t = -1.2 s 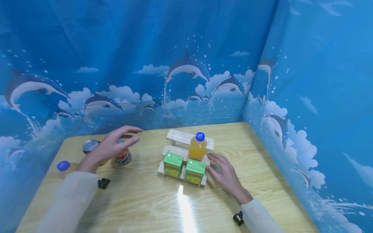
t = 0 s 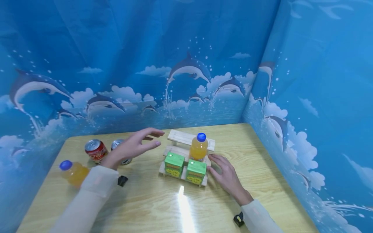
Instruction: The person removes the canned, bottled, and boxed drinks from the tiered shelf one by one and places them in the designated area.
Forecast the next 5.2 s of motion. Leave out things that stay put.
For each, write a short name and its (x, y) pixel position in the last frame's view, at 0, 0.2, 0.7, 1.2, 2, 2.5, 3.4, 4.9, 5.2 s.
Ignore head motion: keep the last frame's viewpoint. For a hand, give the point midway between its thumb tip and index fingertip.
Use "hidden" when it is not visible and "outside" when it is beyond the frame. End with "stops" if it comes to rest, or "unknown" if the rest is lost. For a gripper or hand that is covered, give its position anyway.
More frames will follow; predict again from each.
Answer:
left hand: (162, 139) (164, 139) (166, 141) (168, 142) (174, 144) (179, 144) (190, 144) (205, 145) (203, 141)

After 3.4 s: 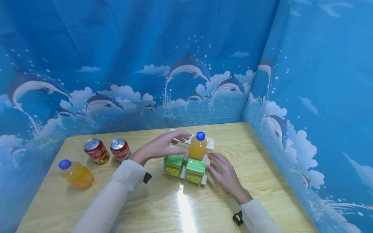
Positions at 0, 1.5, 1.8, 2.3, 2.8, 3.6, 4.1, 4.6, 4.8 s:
orange soda bottle with blue cap: (198, 147) (198, 147) (197, 144) (192, 142) (182, 135) (162, 133) (156, 137) (151, 140) (149, 142)
left hand: (189, 143) (204, 144) (202, 140) (197, 136) (186, 130) (165, 127) (158, 130) (154, 134) (152, 136)

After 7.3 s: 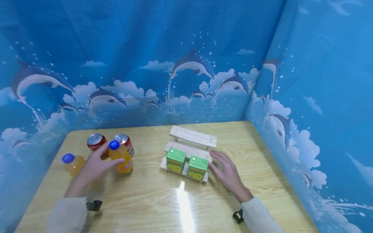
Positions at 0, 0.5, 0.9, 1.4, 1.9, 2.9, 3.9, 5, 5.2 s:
orange soda bottle with blue cap: (121, 158) (114, 159) (112, 161) stops
left hand: (120, 149) (113, 150) (113, 152) unknown

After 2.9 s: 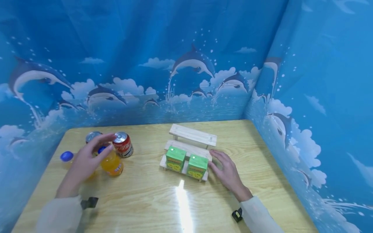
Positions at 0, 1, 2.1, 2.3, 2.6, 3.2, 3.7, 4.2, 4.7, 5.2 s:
green drink carton: (175, 159) (175, 159) (175, 159) (175, 159) (175, 159) (176, 159) (174, 159) (171, 159) (163, 159) (155, 161)
left hand: (114, 140) (139, 137) (170, 150) (171, 152) (173, 153) (174, 154) (173, 155) (169, 154) (161, 154) (152, 157)

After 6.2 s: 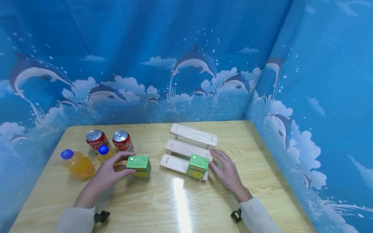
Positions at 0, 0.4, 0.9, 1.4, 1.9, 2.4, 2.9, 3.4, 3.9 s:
green drink carton: (139, 166) (134, 171) (124, 173) (108, 178) (94, 184) (91, 185) stops
left hand: (135, 160) (131, 165) (120, 169) (101, 174) (87, 178) (83, 180) (81, 178) (86, 171) (107, 164)

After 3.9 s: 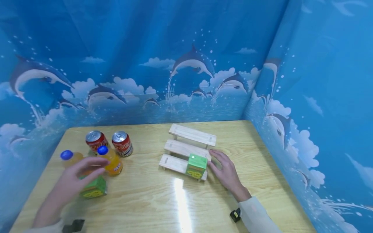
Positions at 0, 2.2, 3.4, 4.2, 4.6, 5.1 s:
green drink carton: (196, 167) (196, 167) (197, 167) (183, 161) (174, 158) (159, 154)
left hand: (106, 165) (183, 157) (197, 163) (182, 156) (172, 153) (156, 149)

